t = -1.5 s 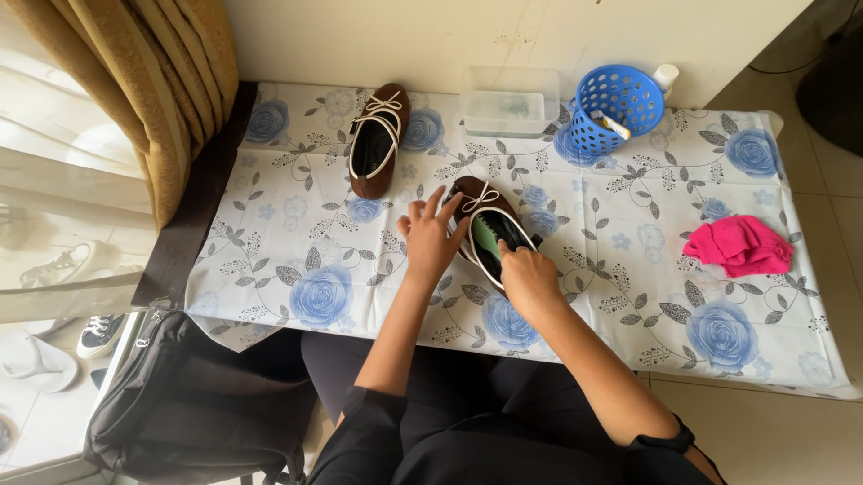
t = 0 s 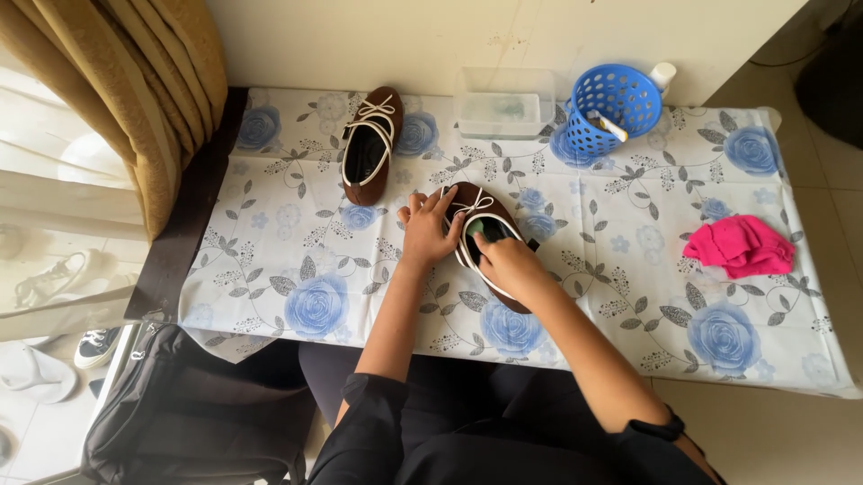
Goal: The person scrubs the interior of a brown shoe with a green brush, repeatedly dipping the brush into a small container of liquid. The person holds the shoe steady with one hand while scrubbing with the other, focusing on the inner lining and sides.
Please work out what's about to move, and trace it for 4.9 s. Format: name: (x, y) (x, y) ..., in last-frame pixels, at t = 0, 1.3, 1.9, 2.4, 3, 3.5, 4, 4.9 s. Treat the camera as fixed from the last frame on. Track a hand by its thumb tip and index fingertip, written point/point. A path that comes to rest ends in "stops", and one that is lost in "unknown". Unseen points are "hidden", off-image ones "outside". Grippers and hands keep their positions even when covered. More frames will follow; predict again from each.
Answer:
green scrub brush: (480, 233) (481, 238) (496, 239) (498, 229) hidden hidden (486, 235) (500, 233)
right hand: (486, 260)/(475, 242) (494, 269)/(478, 248) (514, 271)/(500, 253) (511, 256)/(498, 236) (482, 248)/(472, 231) (484, 250)/(475, 234) (496, 257)/(481, 243) (512, 258)/(506, 240)

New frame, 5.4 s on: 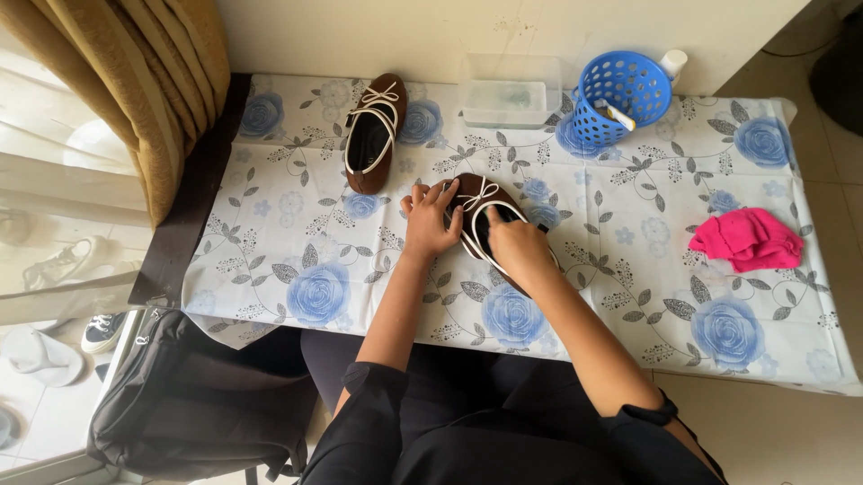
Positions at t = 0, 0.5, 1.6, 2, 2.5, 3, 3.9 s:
green scrub brush: hidden hidden (500, 254) (505, 269) (519, 270) (530, 248) (516, 231)
right hand: (494, 234)/(491, 213) (492, 233)/(484, 212) (523, 285)/(508, 272) (525, 295)/(519, 290) (539, 294)/(531, 283) (537, 281)/(536, 258) (511, 275)/(522, 242)

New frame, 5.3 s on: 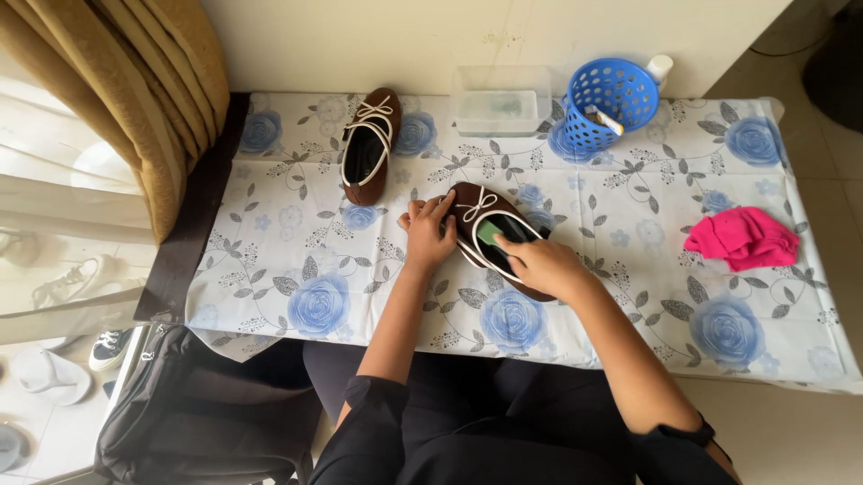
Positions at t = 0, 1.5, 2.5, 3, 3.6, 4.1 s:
green scrub brush: (494, 237) (502, 226) (489, 235) (482, 239) (508, 250) (529, 258)
right hand: (516, 264)/(497, 247) (512, 256)/(501, 231) (489, 246)/(478, 229) (497, 263)/(482, 247) (487, 239)/(480, 225) (534, 284)/(534, 272)

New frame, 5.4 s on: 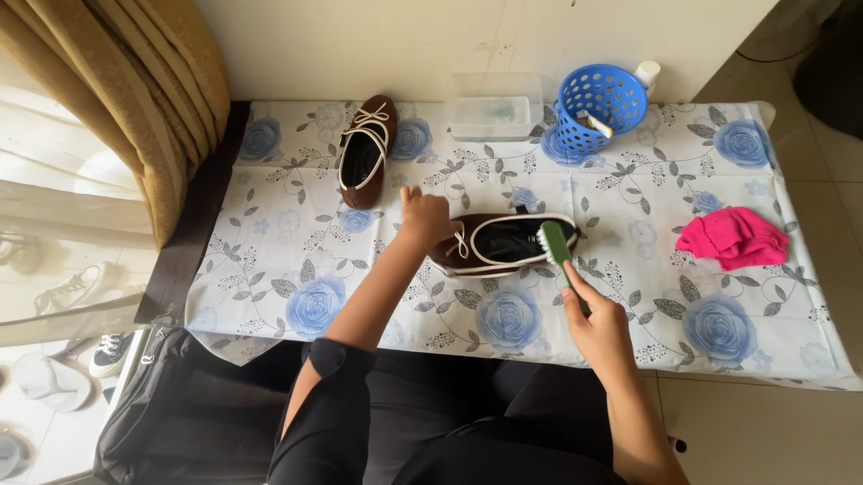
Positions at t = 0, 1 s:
green scrub brush: (562, 260) (516, 104)
left hand: (463, 228)/(442, 217) (499, 317)/(488, 275)
right hand: (575, 296)/(567, 267) (518, 110)/(520, 107)

